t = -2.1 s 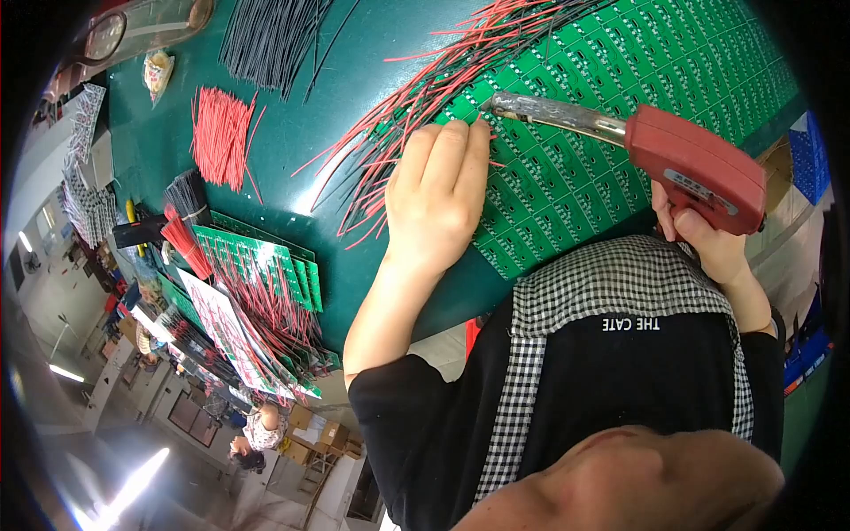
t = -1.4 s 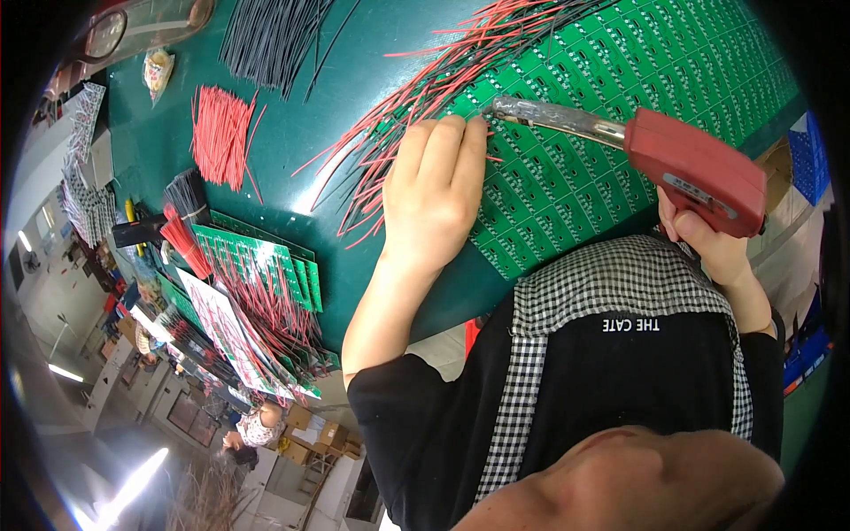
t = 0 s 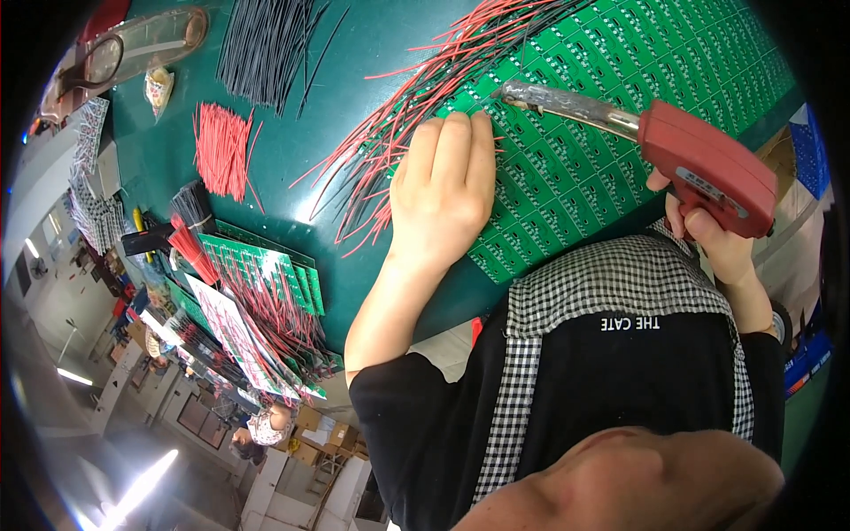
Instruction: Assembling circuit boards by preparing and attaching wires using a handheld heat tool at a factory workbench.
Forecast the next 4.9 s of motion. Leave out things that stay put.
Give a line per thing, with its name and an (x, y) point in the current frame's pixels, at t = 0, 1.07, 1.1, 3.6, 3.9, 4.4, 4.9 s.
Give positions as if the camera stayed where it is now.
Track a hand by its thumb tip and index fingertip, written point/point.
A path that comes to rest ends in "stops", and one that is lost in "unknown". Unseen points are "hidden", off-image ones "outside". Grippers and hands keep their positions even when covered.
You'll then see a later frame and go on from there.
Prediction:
red soldering gun: (696, 162) (708, 171) (707, 170) (715, 172) (736, 169) stops
thin red wire: (498, 139) (518, 128) (517, 128) hidden (523, 76) (484, 97) (484, 103)
left hand: (471, 150)/(474, 118) (495, 135)/(501, 106) (494, 135)/(499, 105) unknown
right hand: (687, 218)/(666, 157) (690, 224)/(678, 167) (689, 224)/(678, 168) (694, 225)/(691, 168) (723, 220)/(704, 150) (721, 219)/(705, 144) (730, 217)/(716, 143)

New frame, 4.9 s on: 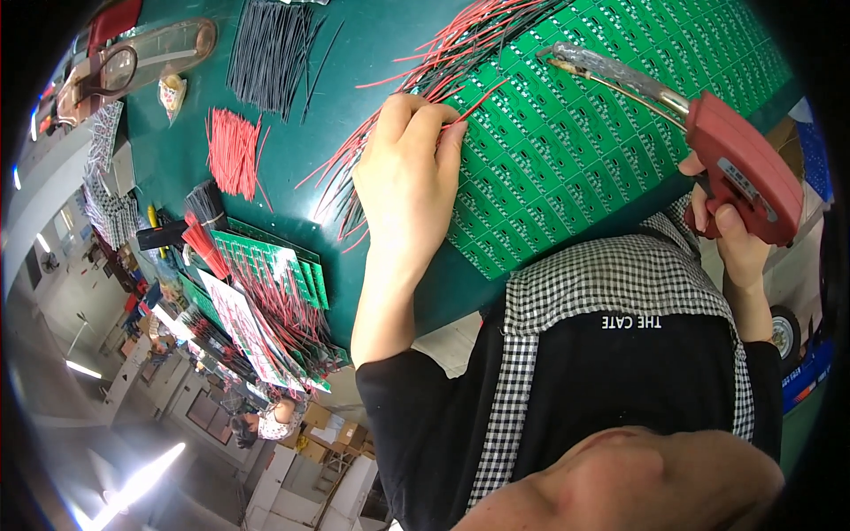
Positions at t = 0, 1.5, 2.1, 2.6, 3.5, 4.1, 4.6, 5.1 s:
red soldering gun: (736, 162) (737, 169) (749, 174) (751, 164) (730, 149) (712, 211) (700, 226) (721, 208)
few thin red wires: hidden (256, 204) (289, 179) (334, 157) (281, 204) (533, 145) (541, 157) (542, 144)
thin red wire: (478, 104) (445, 123) (445, 123) (445, 123) (445, 123) hidden hidden hidden
left hand: (459, 129)/(446, 117) (239, 200)/(252, 198) (287, 180)/(280, 180) (332, 164)/(329, 148) (291, 205)/(283, 191) (506, 140)/(515, 111) (508, 148)/(516, 116) (512, 141)/(519, 114)
right hand: (725, 210)/(712, 136) (722, 207)/(713, 144) (734, 208)/(728, 146) (738, 200)/(732, 141) (722, 193)/(714, 133) (682, 260)/(684, 179) (665, 258)/(688, 180) (693, 257)/(685, 185)

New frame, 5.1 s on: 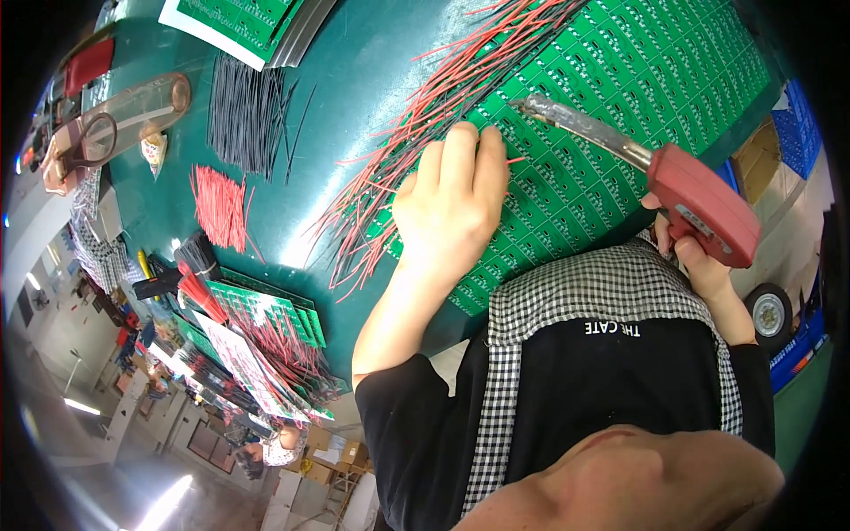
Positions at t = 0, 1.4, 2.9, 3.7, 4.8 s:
red soldering gun: (695, 199) (681, 199) (699, 184) (710, 178) (686, 205)
few thin red wires: (513, 161) (494, 166) (480, 113) (495, 86) (491, 115)
left hand: (483, 161)/(487, 134) (491, 119)/(486, 117) (463, 118)/(444, 104) (484, 101)/(481, 79) (501, 115)/(490, 112)
right hand: (672, 250)/(657, 181) (665, 247)/(656, 162) (675, 232)/(669, 160) (698, 228)/(674, 162) (653, 242)/(666, 169)

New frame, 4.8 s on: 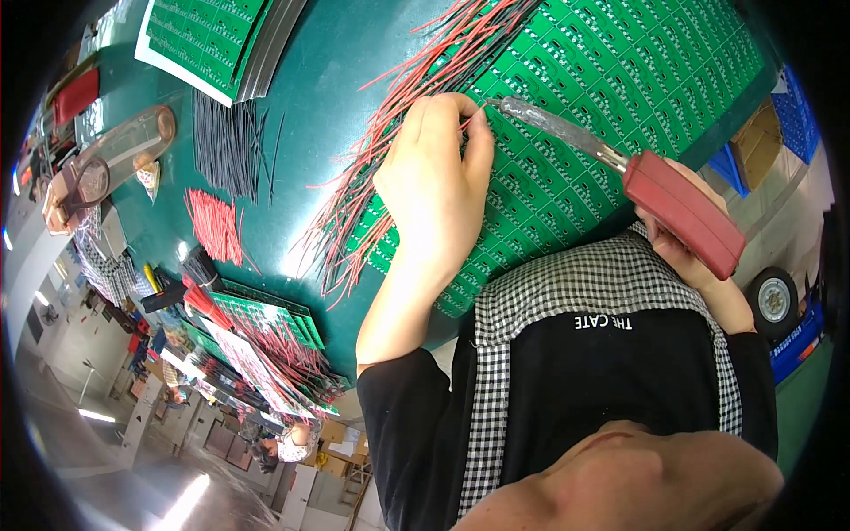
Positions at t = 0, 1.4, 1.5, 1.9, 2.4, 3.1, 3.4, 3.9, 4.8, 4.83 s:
red soldering gun: (675, 206) (699, 181) (701, 182) (702, 188) (701, 191) (650, 138) (653, 152) (644, 165) (678, 150) (673, 150)
bunch of short red wires: hidden (224, 212) (221, 213) (223, 238) (512, 283) (574, 258) (583, 264) (584, 270) (593, 247) (594, 249)
left hand: (479, 123)/(466, 122) (222, 208)/(214, 206) (217, 210)/(209, 206) (208, 239)/(205, 240) (520, 274)/(532, 261) (615, 225)/(618, 212) (622, 234)/(620, 226) (620, 242)/(622, 230) (634, 221)/(630, 197) (635, 224)/(627, 194)
right hand: (639, 243)/(654, 168) (678, 214)/(672, 160) (679, 214)/(671, 160) (678, 221)/(671, 166) (667, 213)/(692, 143) (620, 213)/(621, 163) (624, 219)/(624, 172) (626, 230)/(627, 165) (649, 226)/(653, 163) (646, 226)/(649, 168)

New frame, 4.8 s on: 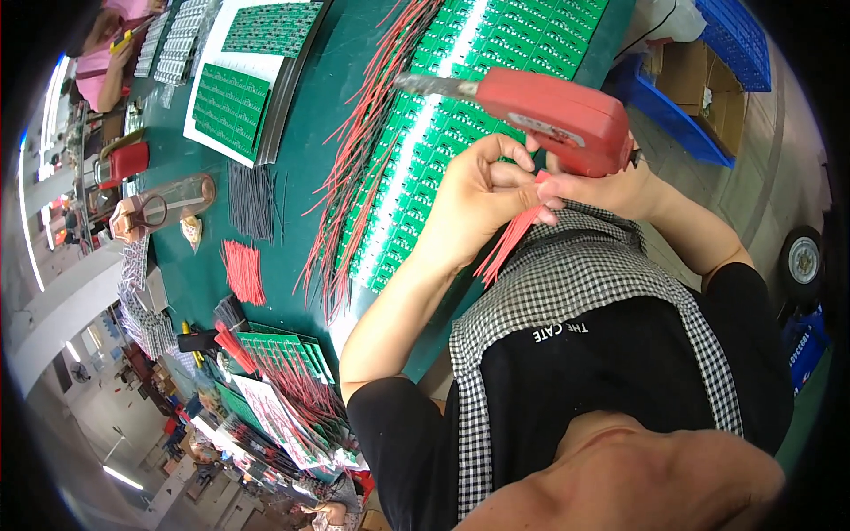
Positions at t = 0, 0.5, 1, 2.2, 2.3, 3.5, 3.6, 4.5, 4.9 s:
red soldering gun: (549, 114) (562, 149) (602, 90) (596, 157) (597, 156) (597, 144) (596, 146) (607, 131) (609, 136)
bunch of short red wires: (521, 222) (526, 233) (404, 130) hidden hidden (432, 124) (432, 124) (436, 113) (442, 112)
left hand: (546, 187)/(532, 168) (555, 197)/(556, 186) (403, 145)/(396, 137) (419, 159)/(415, 137) (420, 159)/(415, 136) (424, 141)/(423, 122) (424, 141)/(422, 121) (425, 136)/(429, 112) (426, 135)/(435, 109)
right hand: (557, 185)/(540, 139) (561, 192)/(537, 99) (604, 135)/(578, 94) (576, 204)/(566, 151) (577, 201)/(566, 149) (582, 185)/(570, 130) (580, 186)/(571, 119) (590, 178)/(574, 145) (595, 186)/(584, 156)

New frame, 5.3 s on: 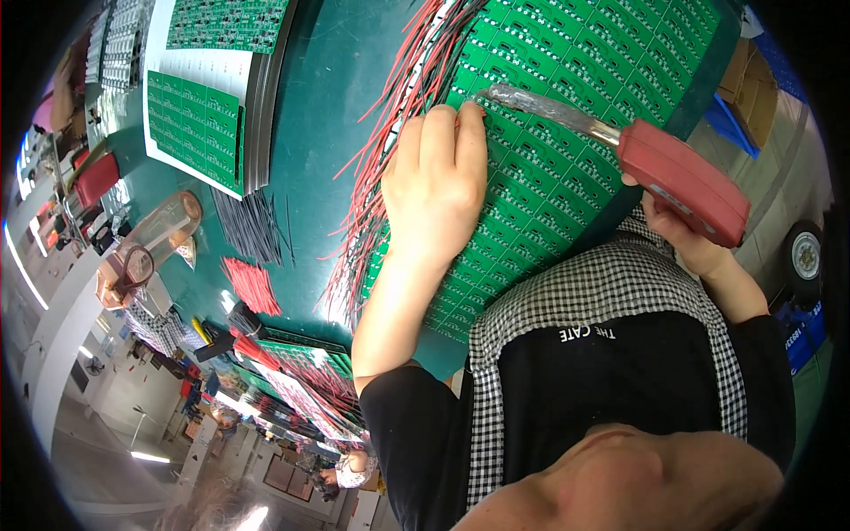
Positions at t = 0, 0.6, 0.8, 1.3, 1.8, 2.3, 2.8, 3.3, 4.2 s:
red soldering gun: (675, 175) (700, 161) (694, 160) (684, 169) (700, 169) (695, 162) (687, 163) (703, 161) (695, 162)
bunch of short red wires: (479, 110) (412, 114) (491, 97) (490, 105) (490, 105) (496, 88) (492, 87) (490, 90) (489, 102)
left hand: (464, 136)/(465, 109) (414, 138)/(414, 106) (478, 124)/(479, 95) (477, 129)/(478, 103) (477, 129)/(478, 103) (482, 116)/(484, 84) (477, 119)/(483, 85) (476, 123)/(479, 89) (475, 131)/(479, 97)
right hand: (647, 223)/(641, 155) (678, 206)/(659, 154) (670, 204)/(655, 157) (661, 221)/(652, 155) (673, 214)/(661, 145) (669, 209)/(656, 163) (664, 216)/(658, 160) (673, 206)/(659, 149) (668, 208)/(651, 154)

